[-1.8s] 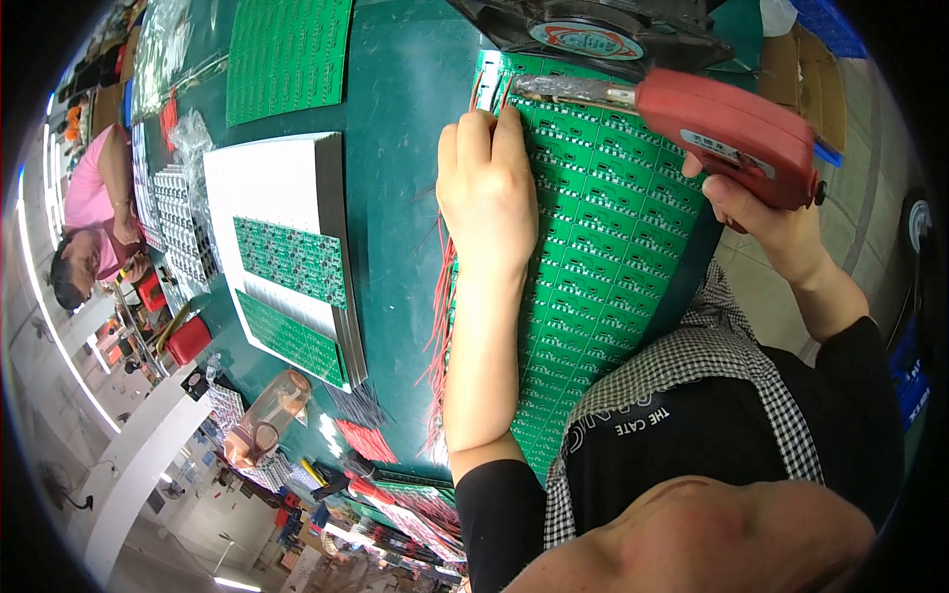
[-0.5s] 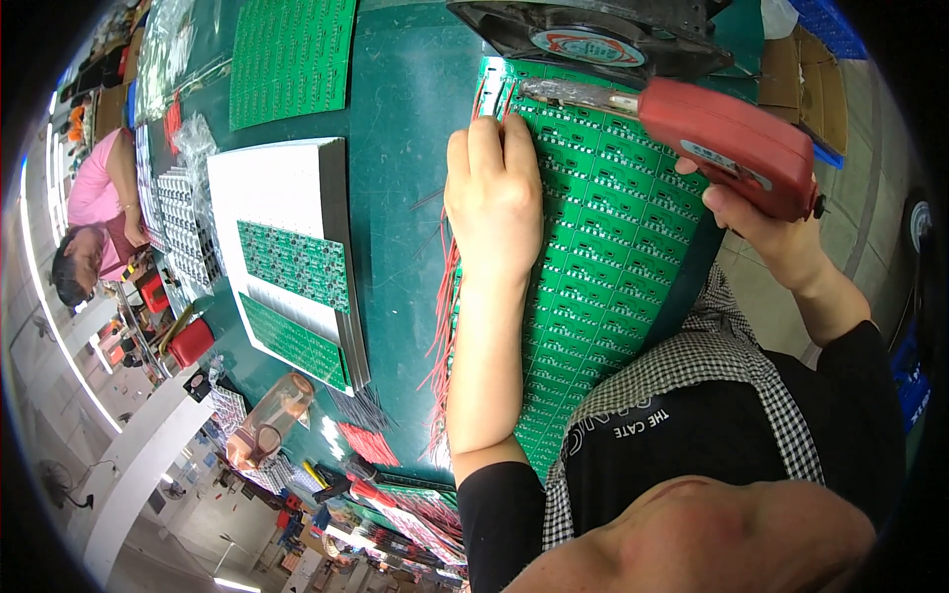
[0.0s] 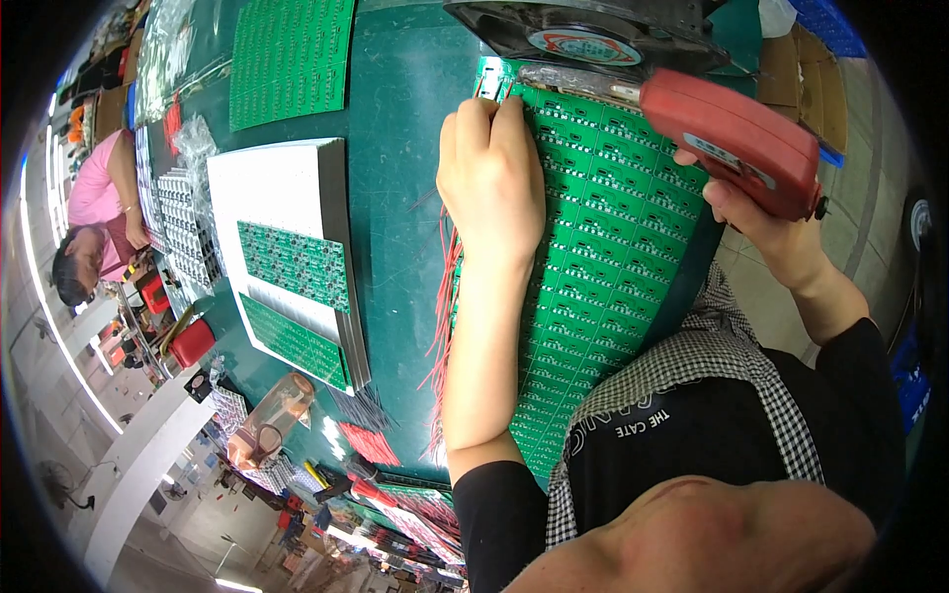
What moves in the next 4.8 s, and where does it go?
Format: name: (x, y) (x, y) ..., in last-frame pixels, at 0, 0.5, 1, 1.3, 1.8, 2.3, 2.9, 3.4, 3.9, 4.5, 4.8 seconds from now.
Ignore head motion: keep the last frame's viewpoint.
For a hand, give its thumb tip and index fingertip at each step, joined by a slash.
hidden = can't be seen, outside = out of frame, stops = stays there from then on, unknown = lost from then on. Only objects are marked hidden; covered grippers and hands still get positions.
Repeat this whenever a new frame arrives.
red soldering gun: (718, 133) (710, 130) (717, 137) (749, 160) (811, 239) (837, 288) (835, 316) (777, 331) (768, 351) (737, 357) (747, 380)
few short black wires: hidden hidden hidden (511, 118) (439, 164) (415, 174) (394, 285) (369, 428) (350, 388) hidden hidden
left hand: (516, 124)/(514, 101) (515, 107)/(512, 95) (514, 106)/(514, 94) (515, 102)/(509, 93) (448, 166)/(449, 141) (424, 168)/(422, 160) (395, 304)/(397, 295) (370, 435)/(371, 429) (366, 387)/(365, 382) (379, 427)/(372, 427) (369, 430)/(370, 429)
right hand: (714, 187)/(695, 132) (700, 195)/(698, 137) (712, 194)/(695, 135) (733, 216)/(725, 158) (791, 279)/(790, 217) (810, 316)/(818, 264) (809, 333)/(821, 292) (754, 354)/(754, 313) (744, 373)/(749, 331) (717, 376)/(714, 332) (724, 394)/(731, 359)

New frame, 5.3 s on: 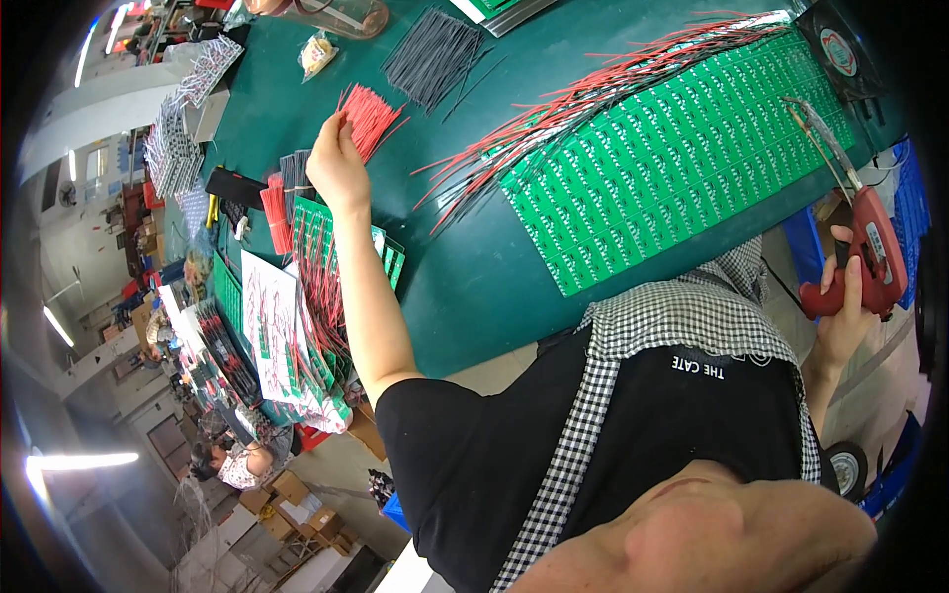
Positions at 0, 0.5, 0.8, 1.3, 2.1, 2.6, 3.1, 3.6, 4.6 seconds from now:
red soldering gun: (875, 242) (876, 242) (869, 228) (784, 128) (787, 127) (787, 125) (785, 111) (783, 94) (757, 58)
small green circuit board panel: (564, 224) (564, 224) (564, 224) (555, 214) (554, 212) (565, 213) (576, 213) (579, 210) (583, 209)
small bunch of short red wires: (344, 125) (340, 157) (525, 167) (521, 126) (515, 216) (517, 214) (527, 218) (529, 213) (519, 121)
bundle of long red and black wires: (590, 101) (590, 101) (590, 101) (605, 86) (598, 93) stops
left hand: (347, 123)/(345, 116) (326, 149)/(334, 143) (502, 188)/(516, 167) (519, 125)/(517, 112) (500, 221)/(500, 212) (502, 219)/(505, 209) (517, 221)/(519, 211) (519, 215)/(522, 207) (544, 144)/(520, 127)
right hand: (850, 258)/(863, 224) (853, 256)/(860, 224) (855, 248)/(851, 207) (796, 146)/(753, 114) stops

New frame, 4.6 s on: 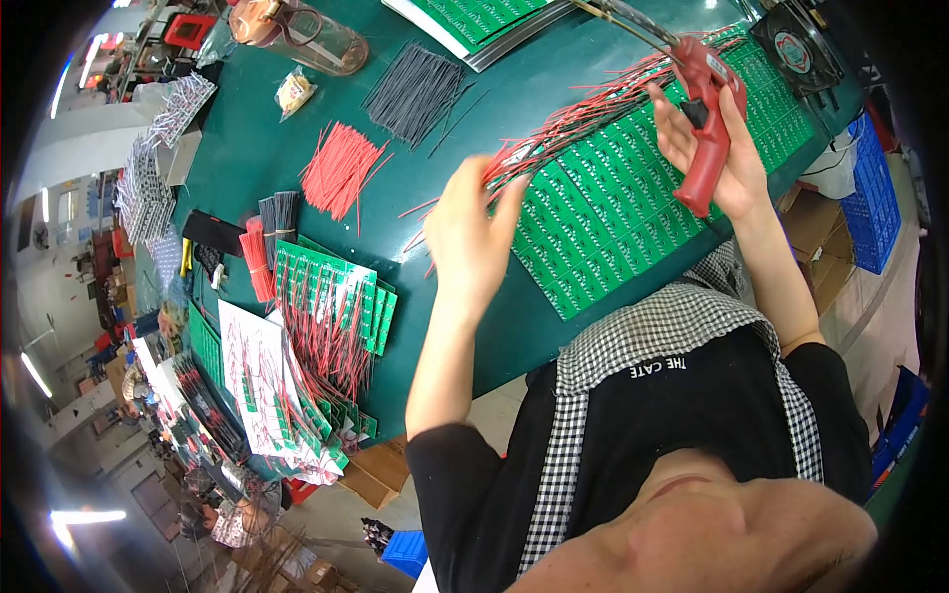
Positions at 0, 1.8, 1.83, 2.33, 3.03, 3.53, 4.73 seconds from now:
red soldering gun: (709, 80) (730, 128) (728, 127) (731, 126) (729, 126) hidden (733, 124)
bundle of long red and black wires: (571, 125) (571, 107) (569, 107) (565, 108) (561, 112) (561, 115) (553, 116)
left hand: (517, 187)/(494, 172) (519, 141)/(497, 136) (519, 141)/(499, 136) (526, 138)/(508, 135) (522, 144)/(519, 128) (527, 141)/(522, 126) (527, 148)/(503, 133)
right hand: (726, 91)/(667, 78) (740, 142)/(701, 116) stops

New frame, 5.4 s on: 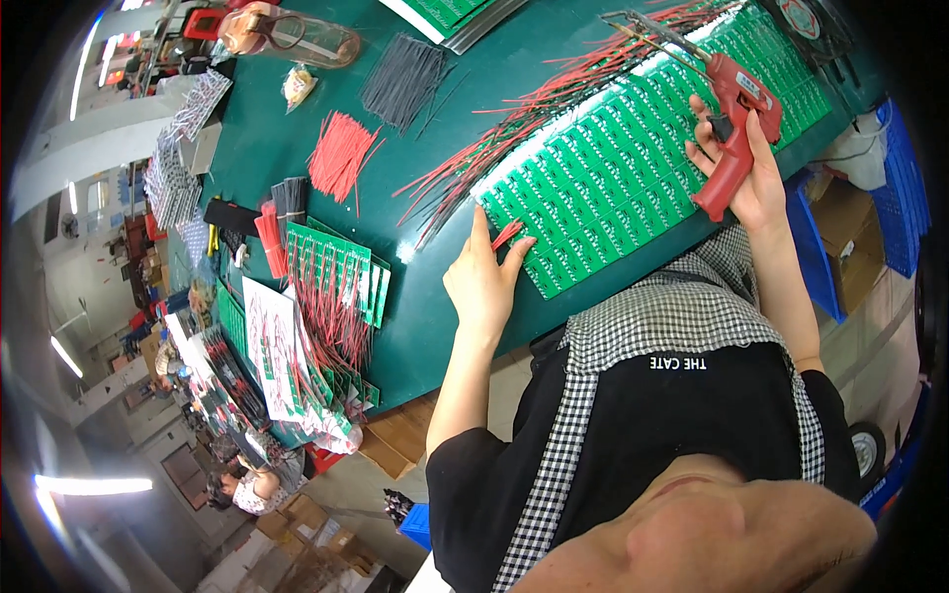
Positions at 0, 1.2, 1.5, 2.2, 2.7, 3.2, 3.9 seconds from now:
red soldering gun: (741, 93) (658, 187) (731, 193) (629, 185) (623, 196) (592, 237) (635, 210)
small green circuit board panel: (540, 222) (531, 200) stops
small bunch of short red wires: (506, 234) (550, 222) (437, 224) (604, 243) (591, 246) (562, 291) (574, 293)
left hand: (530, 241)/(473, 208) (537, 232)/(553, 238) (449, 228)/(464, 223) (598, 246)/(609, 264) (598, 248)/(598, 253) (603, 267)/(614, 261) (602, 277)/(615, 276)
right hand: (755, 115)/(712, 88) (665, 222)/(656, 150) (703, 210)/(720, 134) (608, 260)/(603, 207) (604, 244)/(599, 163) (592, 265)/(573, 190) (624, 260)/(608, 171)

